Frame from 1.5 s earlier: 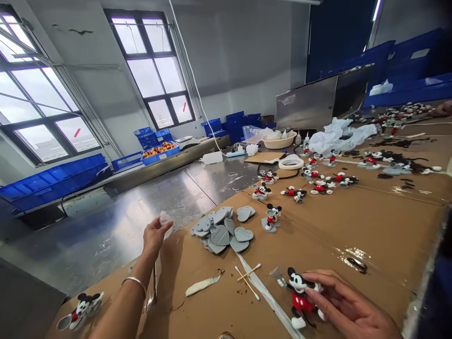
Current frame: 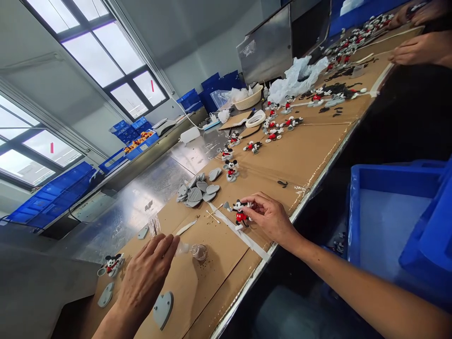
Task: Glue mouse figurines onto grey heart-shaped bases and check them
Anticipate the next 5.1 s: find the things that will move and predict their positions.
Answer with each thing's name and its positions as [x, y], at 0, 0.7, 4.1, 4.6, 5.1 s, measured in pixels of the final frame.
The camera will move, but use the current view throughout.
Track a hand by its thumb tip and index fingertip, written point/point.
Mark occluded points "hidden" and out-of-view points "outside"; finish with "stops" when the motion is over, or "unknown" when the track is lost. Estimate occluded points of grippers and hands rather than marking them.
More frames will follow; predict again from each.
mouse figurine with red shorts: [241, 215] [240, 215] hidden [186, 321] [188, 317]
small translucent glue bottle: [182, 249] [180, 250] [154, 204] stops
wooden cotton swab: [214, 212] [214, 212] [198, 230] [199, 238] [195, 241]
right hand: [243, 206]/[239, 203] [242, 206]/[240, 204] [199, 241]/[200, 239] [194, 245]/[191, 241] [189, 243]/[195, 242]

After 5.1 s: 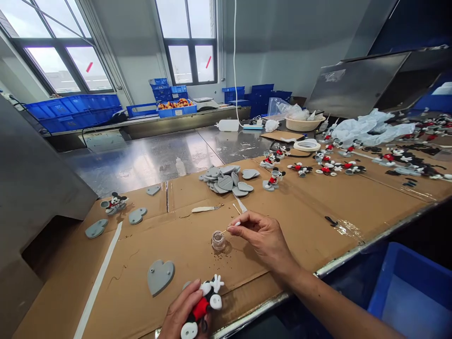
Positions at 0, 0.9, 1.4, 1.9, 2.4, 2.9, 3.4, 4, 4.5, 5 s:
mouse figurine with red shorts: [200, 302] [204, 296] [203, 297] [203, 297] [203, 297] [204, 293] stops
wooden cotton swab: [230, 228] [229, 251] [226, 268] [232, 255] [228, 227] [226, 230] [203, 298] [202, 305] [226, 227] [227, 241]
right hand: [228, 227]/[233, 229] [226, 246]/[238, 243] [222, 274]/[235, 265] [229, 250]/[240, 254] [225, 222]/[235, 227] [225, 225]/[234, 228] [197, 298]/[215, 294] [201, 298]/[209, 308] [224, 221]/[233, 227] [224, 233]/[236, 236]

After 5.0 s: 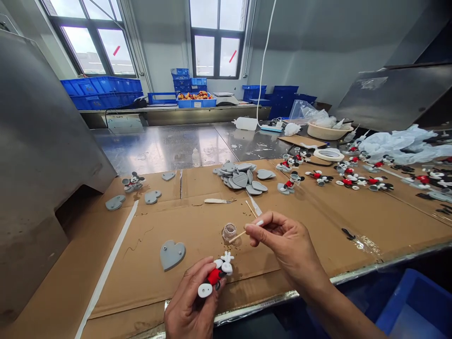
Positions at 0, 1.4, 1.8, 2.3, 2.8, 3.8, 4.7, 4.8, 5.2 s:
wooden cotton swab: [246, 232] [221, 281] [242, 221] [238, 250] [220, 277] [251, 243] [249, 231] [248, 226] [241, 223]
right hand: [245, 223]/[254, 228] [220, 273]/[231, 280] [241, 215]/[248, 224] [234, 246]/[248, 246] [217, 271]/[229, 274] [250, 240]/[261, 241] [249, 228]/[258, 233] [248, 220]/[254, 227] [242, 215]/[248, 222]

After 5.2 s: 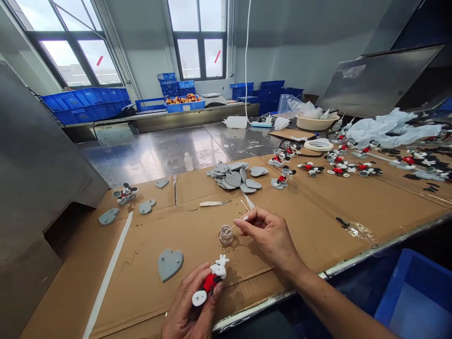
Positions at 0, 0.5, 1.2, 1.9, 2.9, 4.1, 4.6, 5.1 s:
mouse figurine with red shorts: [210, 282] [212, 281] [212, 281] [211, 280] [211, 281] [200, 299] [158, 303] [113, 307]
wooden cotton swab: [236, 224] [221, 281] [236, 227] [226, 271] [239, 224] [233, 237] [241, 225] [235, 225]
left hand: [217, 283]/[213, 271] [215, 287]/[214, 272] [218, 284]/[213, 272] [217, 286]/[215, 273] [218, 283]/[214, 271] [207, 300]/[202, 286] unknown
right hand: [235, 216]/[242, 223] [219, 280]/[234, 280] [234, 222]/[243, 227] [224, 268]/[237, 269] [236, 219]/[244, 224] [232, 234]/[243, 236] [238, 218]/[248, 223] [234, 220]/[244, 225]

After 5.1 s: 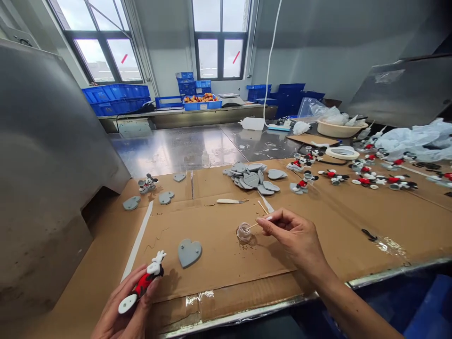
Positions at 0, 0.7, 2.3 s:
wooden cotton swab: [258, 223] [202, 247] [257, 224]
right hand: [258, 218]/[266, 224] [202, 243]/[207, 249] [256, 220]/[264, 225]

